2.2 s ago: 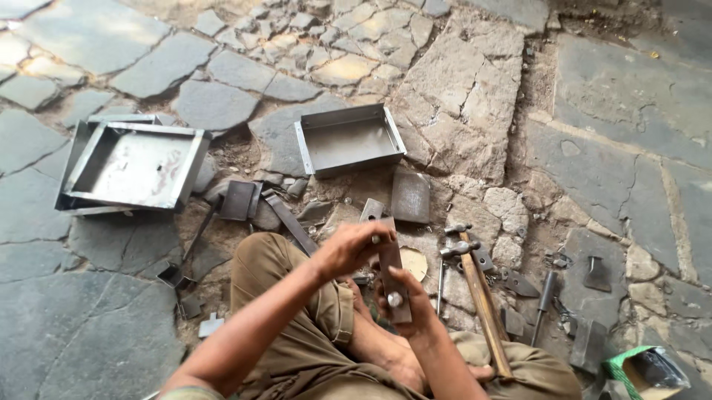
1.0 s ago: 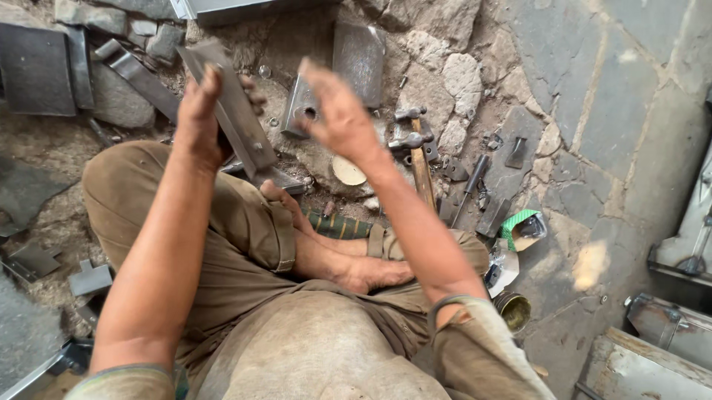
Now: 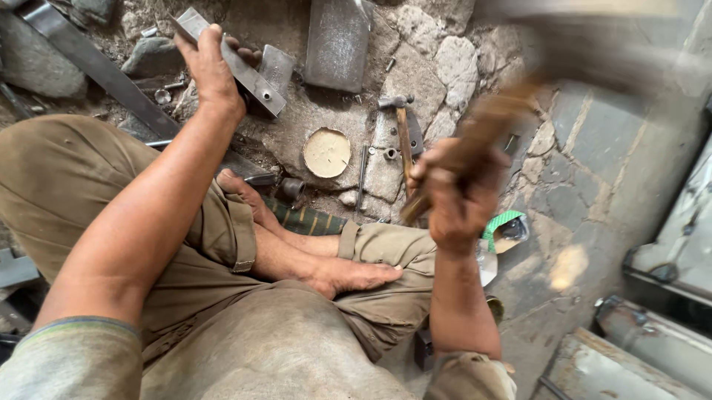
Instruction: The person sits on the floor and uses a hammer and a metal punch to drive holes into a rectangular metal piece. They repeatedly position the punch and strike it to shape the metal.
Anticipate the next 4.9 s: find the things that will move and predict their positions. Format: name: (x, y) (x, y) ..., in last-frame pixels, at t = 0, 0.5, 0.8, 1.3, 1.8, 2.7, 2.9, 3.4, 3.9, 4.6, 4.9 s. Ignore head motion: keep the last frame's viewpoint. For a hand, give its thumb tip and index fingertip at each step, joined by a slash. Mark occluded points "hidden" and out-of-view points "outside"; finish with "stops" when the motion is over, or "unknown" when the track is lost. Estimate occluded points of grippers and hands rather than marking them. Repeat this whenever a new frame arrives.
rectangular angled metal piece: (231, 63) (241, 68) (236, 61) (235, 62) (250, 100) (246, 87) (256, 92) (259, 95) (263, 92) (255, 97) (250, 96)
large ball-peen hammer with wooden handle: (506, 111) (401, 116) (342, 118) (312, 136) (365, 166) (355, 176) (348, 154) (325, 120) (325, 106) (313, 110) (317, 115)
left hand: (215, 28)/(193, 19) (230, 39)/(200, 23) (228, 36)/(192, 14) (224, 35)/(191, 18) (279, 143)/(293, 117) (260, 114)/(222, 53) (263, 125)/(241, 60) (247, 110)/(240, 68) (243, 103)/(242, 69) (237, 103)/(237, 74) (234, 112)/(229, 110)
right hand: (438, 178)/(446, 160) (380, 171)/(367, 162) (347, 160)/(351, 161) (327, 163)/(339, 164) (368, 188)/(362, 191) (354, 188)/(346, 197) (346, 173)/(345, 180) (333, 139)/(336, 141) (332, 141)/(339, 151) (323, 140)/(330, 147) (324, 148)/(332, 150)

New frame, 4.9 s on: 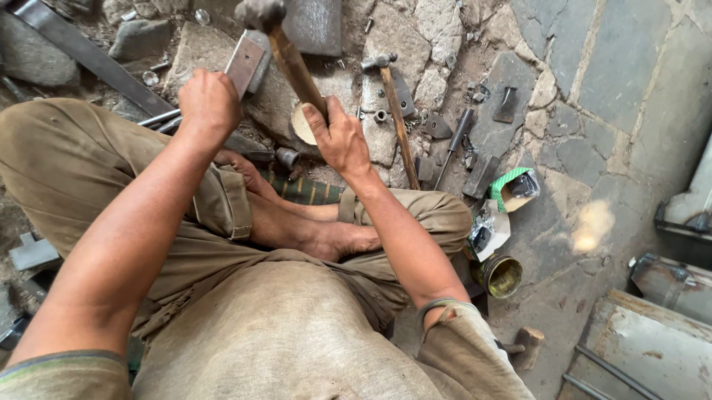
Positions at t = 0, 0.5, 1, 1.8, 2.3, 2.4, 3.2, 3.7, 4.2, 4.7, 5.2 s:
rectangular angled metal piece: (238, 76) (210, 76) (90, 243) (125, 251) (48, 220) (64, 192) (233, 30) (248, 44) stops
large ball-peen hammer with wooden handle: (295, 71) (330, 86) (408, 154) (408, 154) (408, 154) (408, 154) (408, 154) (408, 154) (408, 154) (408, 154) (410, 161)
small steel die block: (257, 64) (257, 64) (257, 64) (257, 64) (257, 65) (256, 65) (269, 81) (269, 84) stops
left hand: (224, 93)/(220, 92) (207, 99)/(183, 89) (67, 245)/(81, 223) (101, 272)/(79, 263) outside/(26, 171) (10, 144)/(71, 135) outside outside outside outside outside
right hand: (309, 108)/(320, 115) (335, 105)/(337, 124) (325, 179)/(336, 166) (285, 69)/(285, 63) (271, 90)/(282, 48) (289, 80)/(287, 47) (265, 87)/(267, 66) (262, 87)/(275, 80) (258, 85)/(276, 77) (262, 89)/(277, 79) (408, 145)/(426, 140)

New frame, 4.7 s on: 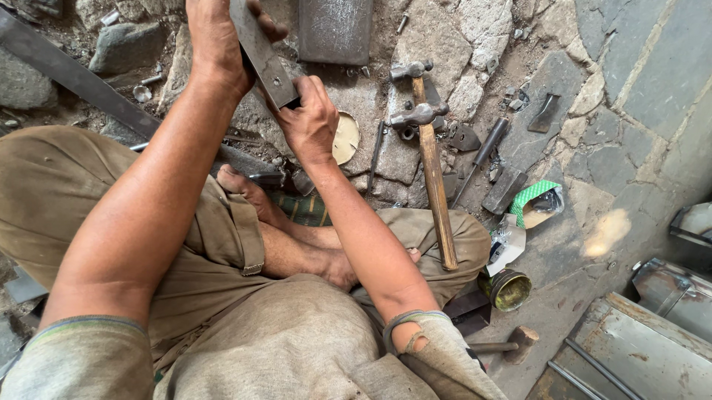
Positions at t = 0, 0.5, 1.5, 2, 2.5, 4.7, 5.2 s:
rectangular angled metal piece: (260, 49) (261, 45) (262, 38) (255, 32) (265, 44) stops
large ball-peen hammer with wooden handle: (434, 180) (433, 179) (369, 161) (362, 194) (356, 196) (327, 113) (329, 118)
right hand: (275, 96)/(292, 86) (432, 159)/(452, 152) (355, 190)/(383, 145) (351, 207)/(367, 175) (346, 210)/(362, 179) (334, 150)/(349, 109) (332, 158)/(346, 117)

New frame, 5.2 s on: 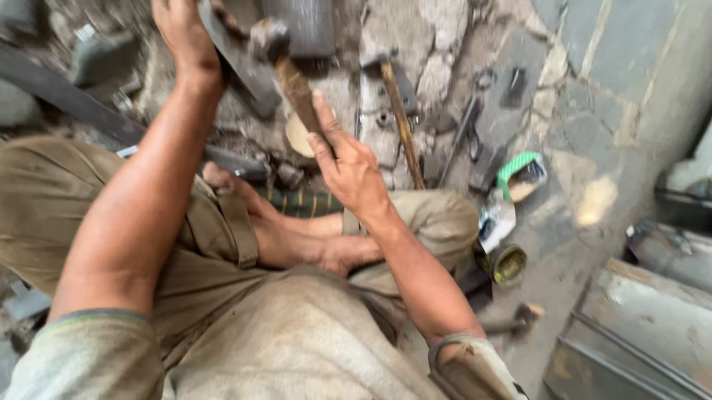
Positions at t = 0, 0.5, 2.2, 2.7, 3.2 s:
large ball-peen hammer with wooden handle: (299, 100) (301, 119) (686, 270) (668, 248) (686, 254)
left hand: outside/(203, 3) outside outside outside outside
right hand: (310, 143)/(318, 101) (315, 153)/(325, 113) (595, 218)/(533, 203) (667, 240)/(599, 243) (689, 241)/(640, 263)

